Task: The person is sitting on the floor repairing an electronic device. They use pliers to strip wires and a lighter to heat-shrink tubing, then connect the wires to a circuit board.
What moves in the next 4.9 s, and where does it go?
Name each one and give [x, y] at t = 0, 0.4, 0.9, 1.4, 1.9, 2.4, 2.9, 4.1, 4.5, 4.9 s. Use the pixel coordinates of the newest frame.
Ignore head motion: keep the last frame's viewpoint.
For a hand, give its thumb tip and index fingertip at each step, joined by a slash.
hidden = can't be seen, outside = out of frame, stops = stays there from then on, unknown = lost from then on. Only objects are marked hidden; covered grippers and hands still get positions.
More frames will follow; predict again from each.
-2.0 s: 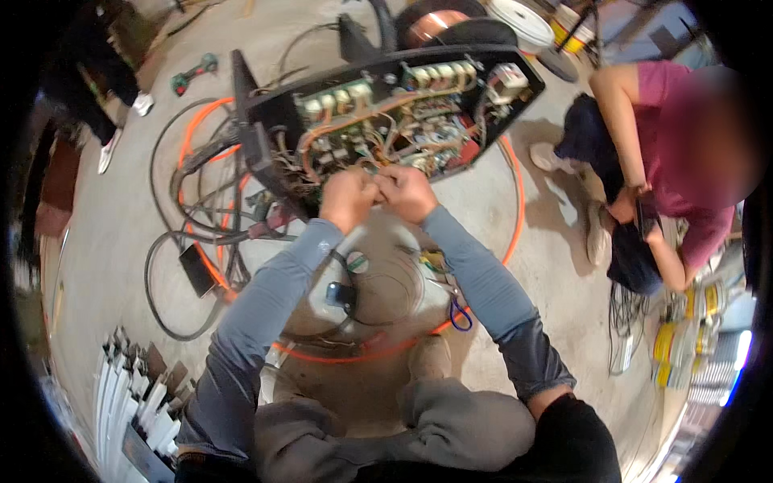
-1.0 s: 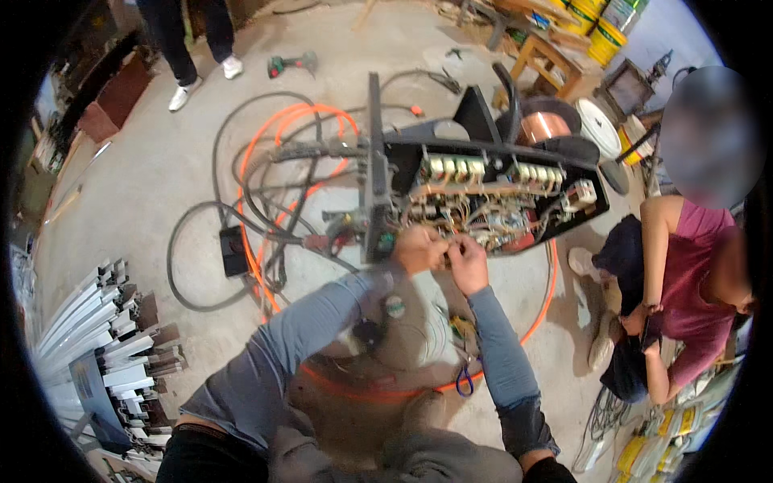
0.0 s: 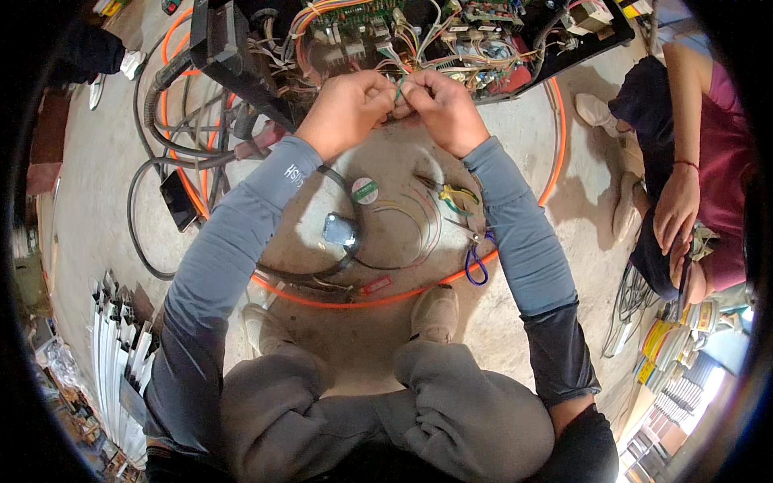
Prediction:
red lighter: [376, 285] [376, 285] [376, 285] [392, 235] [413, 170] [397, 112] [394, 103] [399, 134] [399, 159] [399, 159]
thin green wire: [397, 91] [398, 88] [395, 100] [387, 95] [380, 91] [384, 95] stops
left hand: [390, 95]/[387, 102] [391, 95]/[387, 102] [382, 82]/[381, 90] [369, 92]/[362, 87] [370, 101]/[365, 91] [368, 106]/[365, 97] [369, 106]/[366, 99] stops
right hand: [408, 87]/[401, 92] [405, 88]/[401, 91] [408, 92]/[399, 96] [372, 299]/[368, 291] [403, 183]/[413, 179] [380, 112]/[386, 121] [382, 109]/[391, 110] [383, 138]/[395, 143] [396, 104]/[394, 98] [395, 98]/[389, 97]

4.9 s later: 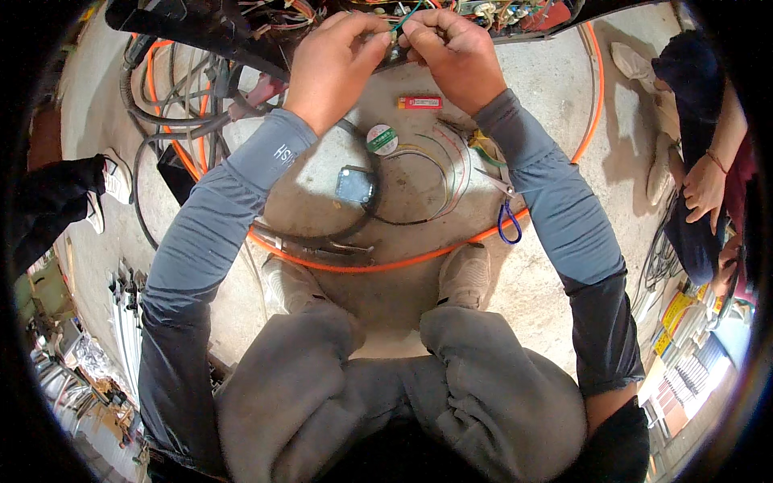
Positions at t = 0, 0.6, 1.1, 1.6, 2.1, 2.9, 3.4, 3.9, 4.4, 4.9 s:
left hand: [385, 39]/[378, 29] [392, 39]/[388, 27] [395, 27]/[392, 23] [397, 29]/[394, 25] [396, 31]/[389, 27] [396, 26]/[391, 22] [395, 24]/[387, 17] [401, 26]/[391, 30] [395, 17]/[382, 20] [396, 21]/[383, 20]
right hand: [411, 31]/[403, 31] [411, 27]/[408, 36] [417, 26]/[417, 32] [406, 29]/[427, 34] [405, 30]/[419, 30] [417, 32]/[428, 33] [408, 29]/[422, 31] [405, 26]/[422, 28] [408, 28]/[410, 21] [409, 29]/[412, 26]

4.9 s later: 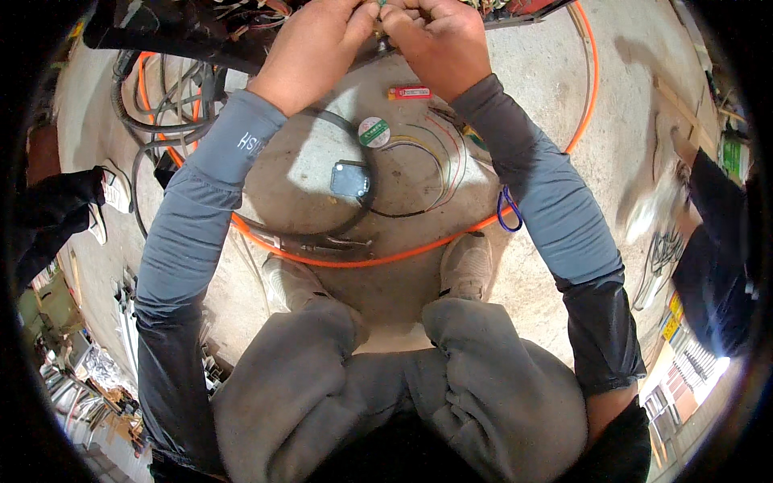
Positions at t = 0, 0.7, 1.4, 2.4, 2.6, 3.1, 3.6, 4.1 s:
red lighter: [409, 93] [409, 93] [409, 93] [409, 93] [409, 93] [396, 94] [397, 35] [384, 25]
left hand: [375, 10]/[362, 10] [372, 13]/[361, 19] [369, 17]/[360, 16] [362, 12]/[359, 21] [367, 17]/[366, 20] [358, 31]/[355, 23] [362, 23]/[357, 16] [356, 22]/[355, 12]
right hand: [389, 17]/[393, 14] [394, 8]/[397, 5] [390, 1]/[392, 18] [502, 185]/[508, 153] [501, 198]/[515, 163] [411, 100]/[403, 80] [384, 42]/[398, 45] [365, 35]/[388, 33]

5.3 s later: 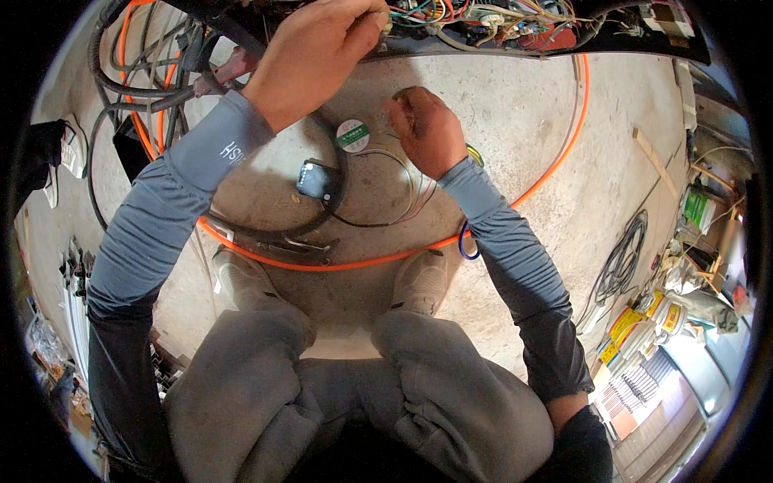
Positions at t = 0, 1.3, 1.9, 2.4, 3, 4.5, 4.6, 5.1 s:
red lighter: [405, 112] [401, 133] stops
thin green wire: [400, 14] [416, 16] hidden hidden hidden [406, 6] stops
left hand: [383, 18]/[374, 23] [397, 18]/[384, 17] [399, 16]/[387, 16] [406, 25]/[398, 21] [397, 7]/[385, 12] outside/[389, 5] outside/[390, 6] [391, 11]/[379, 10]
right hand: [385, 108]/[400, 108] [413, 21]/[416, 29] [398, 26]/[418, 21] [417, 21]/[427, 15] [421, 29]/[437, 26] [429, 11]/[434, 5] [430, 11]/[438, 6] [416, 26]/[434, 10]

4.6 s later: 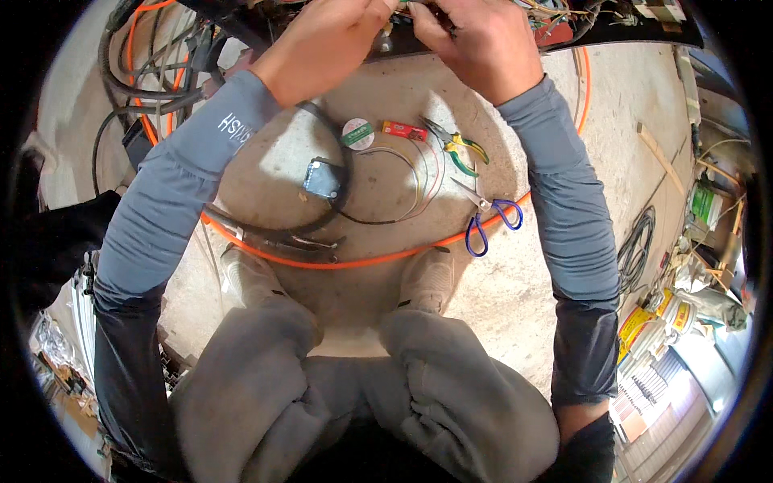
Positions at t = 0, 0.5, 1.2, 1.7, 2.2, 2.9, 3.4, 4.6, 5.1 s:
left hand: outside/[386, 6] [387, 10]/[376, 10] [389, 1]/outside [395, 2]/outside outside/[389, 1] outside/[386, 0] [376, 24]/[386, 5] [387, 14]/[394, 15] [386, 21]/[385, 15]
right hand: [424, 8]/[431, 3] [412, 23]/[428, 7] [409, 7]/[419, 4] [419, 10]/[419, 5] [414, 11]/outside [419, 5]/outside [408, 22]/[411, 14] [406, 23]/[411, 22] [409, 32]/[413, 27]

